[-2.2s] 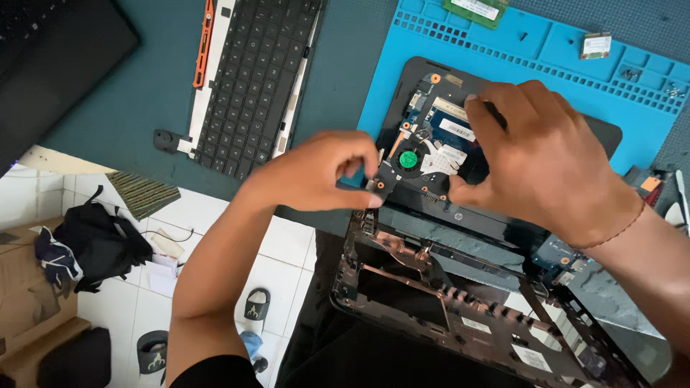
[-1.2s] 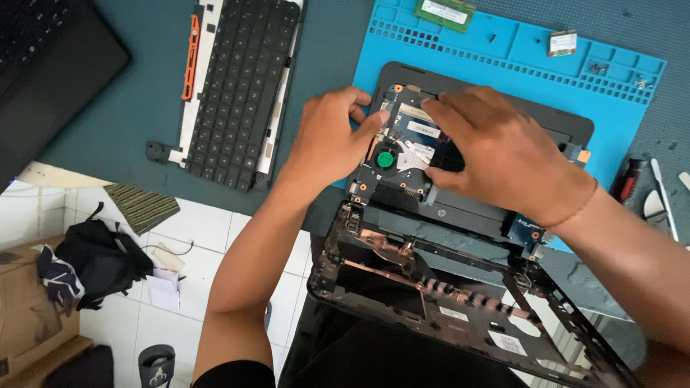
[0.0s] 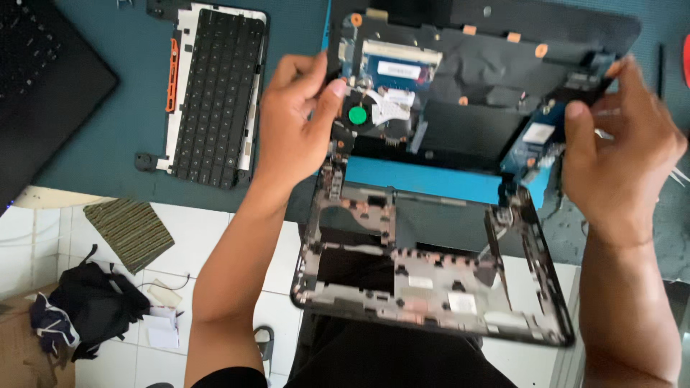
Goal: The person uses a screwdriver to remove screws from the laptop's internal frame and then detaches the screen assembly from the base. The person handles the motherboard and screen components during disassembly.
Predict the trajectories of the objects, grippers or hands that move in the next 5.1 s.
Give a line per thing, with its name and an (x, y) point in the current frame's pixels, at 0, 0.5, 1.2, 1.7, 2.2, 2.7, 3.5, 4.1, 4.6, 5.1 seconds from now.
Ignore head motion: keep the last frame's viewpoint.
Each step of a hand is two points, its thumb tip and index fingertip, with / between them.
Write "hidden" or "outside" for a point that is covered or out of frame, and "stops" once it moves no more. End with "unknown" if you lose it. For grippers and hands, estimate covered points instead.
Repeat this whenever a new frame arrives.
black laptop chassis with hinged screen: (442, 162) (454, 124) (459, 131) (454, 129) (453, 133) (462, 121) (442, 121) (437, 118) (434, 120) (428, 121)
laptop motherboard: (464, 88) (478, 75) (485, 89) (478, 95) (472, 110) (452, 185) (425, 215) stops
left hand: (336, 84)/(338, 55) (339, 78)/(334, 37) (336, 98)/(330, 63) (336, 98)/(329, 59) (346, 114)/(335, 80) (340, 108)/(321, 94) (338, 118)/(321, 68) (330, 116)/(323, 65) (323, 115)/(322, 70) (320, 116)/(322, 68)
right hand: (574, 102)/(601, 73) (598, 87)/(683, 49) (617, 99)/outside (583, 116)/(661, 99) (579, 135)/(637, 121) (573, 186)/(586, 193) (539, 231)/(522, 246) (538, 246)/(512, 242) (520, 240)/(536, 213) (521, 242)/(534, 216)

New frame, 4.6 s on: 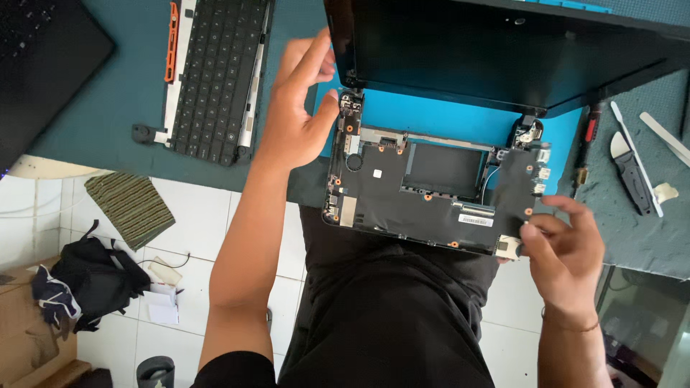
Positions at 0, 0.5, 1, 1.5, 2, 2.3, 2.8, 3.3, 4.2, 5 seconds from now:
black laptop chassis with hinged screen: (451, 95) (445, 96) (443, 98) (440, 97) (437, 100) (435, 99) (437, 99) stops
left hand: (330, 87)/(331, 34) (327, 88)/(331, 32) (328, 89)/(329, 33) (330, 92)/(329, 33) (331, 92)/(327, 35) (336, 89)/(327, 37) (338, 90)/(327, 33) (335, 97)/(339, 45) (340, 114)/(331, 53) (334, 114)/(333, 58)
right hand: (530, 230)/(549, 203) (530, 233)/(545, 206) (537, 223)/(554, 203) (533, 231)/(552, 208) (530, 229)/(556, 204) (530, 234)/(557, 206) (516, 223)/(534, 204) (502, 213)/(528, 208) (537, 194)/(547, 228) (538, 197)/(550, 230)

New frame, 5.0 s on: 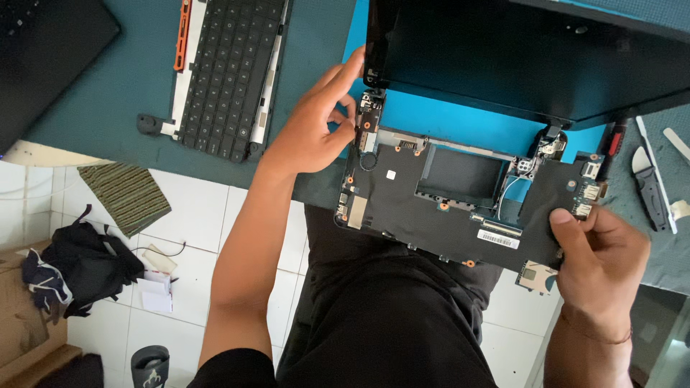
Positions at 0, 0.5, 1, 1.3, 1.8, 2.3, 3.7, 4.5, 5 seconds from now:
laptop motherboard: (451, 214) (449, 212) (441, 211) stops
left hand: (355, 115)/(361, 58) (362, 129)/(362, 56) (368, 139)/(363, 55) (369, 140)/(360, 54) (370, 141)/(363, 53) (371, 142)/(361, 54) (370, 125)/(358, 56) (362, 187)/(354, 144) (359, 182)/(355, 144)
right hand: (561, 213)/(572, 247) (551, 207)/(573, 244) (528, 212)/(545, 241) (519, 207)/(542, 235) (510, 205)/(546, 209) (511, 195)/(561, 168) (560, 151)/(582, 128) (574, 122)/(588, 113) (583, 119)/(597, 104)

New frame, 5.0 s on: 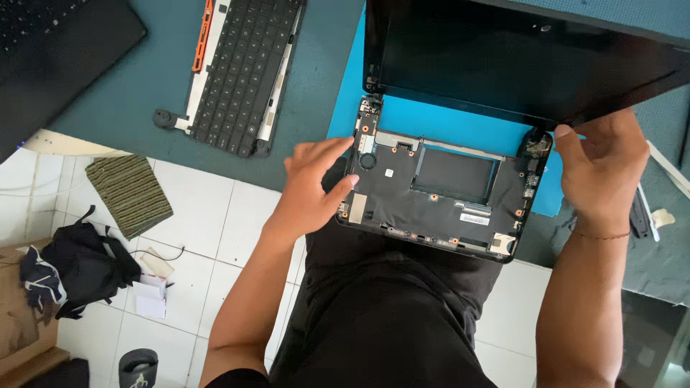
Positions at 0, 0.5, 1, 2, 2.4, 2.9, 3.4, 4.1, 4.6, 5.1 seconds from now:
black laptop chassis with hinged screen: (463, 106) (463, 108) (463, 113) (466, 114) (501, 104) (528, 101) (475, 94) (419, 90) (426, 73) (434, 68)
red and black screwdriver: (592, 149) (592, 149) (592, 149) (592, 149) (592, 149) (632, 157) (609, 157) (443, 21) (455, 17) (461, 28)
left hand: (355, 176)/(353, 142) (359, 143)/(356, 121) (364, 128)/(363, 115) (413, 64)/outside (455, 63)/(488, 10) (476, 77)/(490, 45) (421, 72)/(424, 58) (351, 55)/(365, 36) (356, 107)/(360, 111) outside
right hand: (562, 127)/(575, 114) (569, 131)/(580, 120) (574, 138)/(583, 138) (573, 144)/(587, 136) (589, 171)/(609, 170) (600, 191)/(608, 184) (512, 184)/(519, 170) (425, 79)/(445, 62) (427, 78)/(450, 63) (426, 83)/(449, 81)

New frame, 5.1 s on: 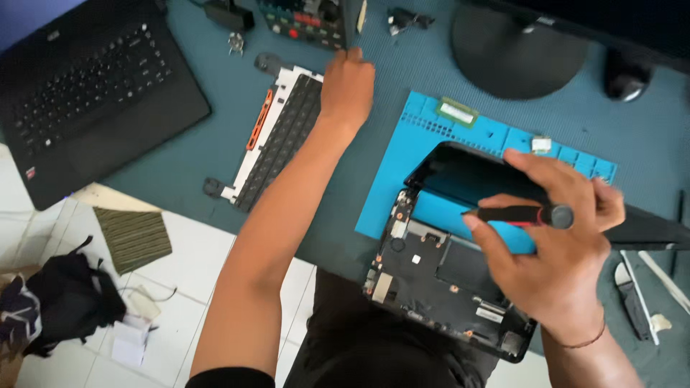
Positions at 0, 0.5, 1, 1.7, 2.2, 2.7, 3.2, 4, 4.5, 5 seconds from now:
red and black screwdriver: (520, 216) (522, 215) (555, 197) (571, 211) (585, 212) (572, 214) (547, 227) (449, 209) (435, 200) (422, 207)
tiny screw: hidden hidden hidden (466, 226) (471, 223) (467, 215) (458, 217) (407, 204) hidden hidden
left hand: (357, 80)/(362, 91) (350, 76)/(361, 81) (391, 168)/(397, 164) (462, 234)/(452, 224) (468, 235)/(450, 218) (481, 246)/(463, 209) (415, 168)/(433, 146) (400, 202)/(421, 155) stops
right hand: (468, 214)/(485, 210) (467, 210)/(487, 205) (484, 201)/(501, 192) (496, 217)/(512, 209) (517, 215)/(524, 208) (502, 204)/(519, 202) (488, 213)/(511, 206) (426, 211)/(438, 199) (418, 203)/(428, 193) (405, 207)/(412, 197)

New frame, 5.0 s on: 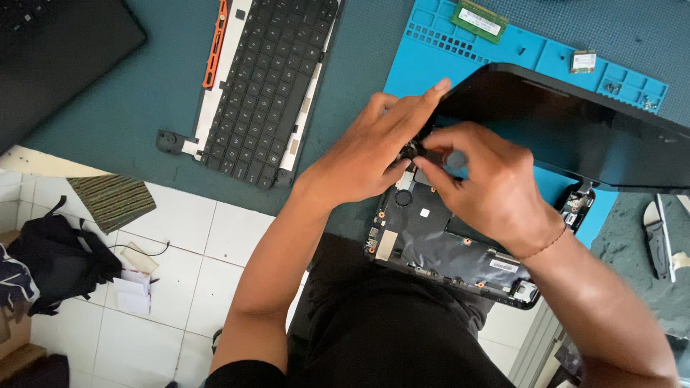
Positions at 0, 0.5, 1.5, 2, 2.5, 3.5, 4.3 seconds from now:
black laptop chassis with hinged screen: (512, 136) (512, 130) (520, 124) (521, 124) (524, 120) stops
red and black screwdriver: (442, 157) (432, 158) (425, 149) stops
right hand: (420, 158)/(429, 144) (441, 168)/(436, 149) (423, 159)/(450, 142) (434, 174)/(435, 147) (448, 159)/(434, 117) (451, 166)/(457, 155) (433, 168)/(449, 132)

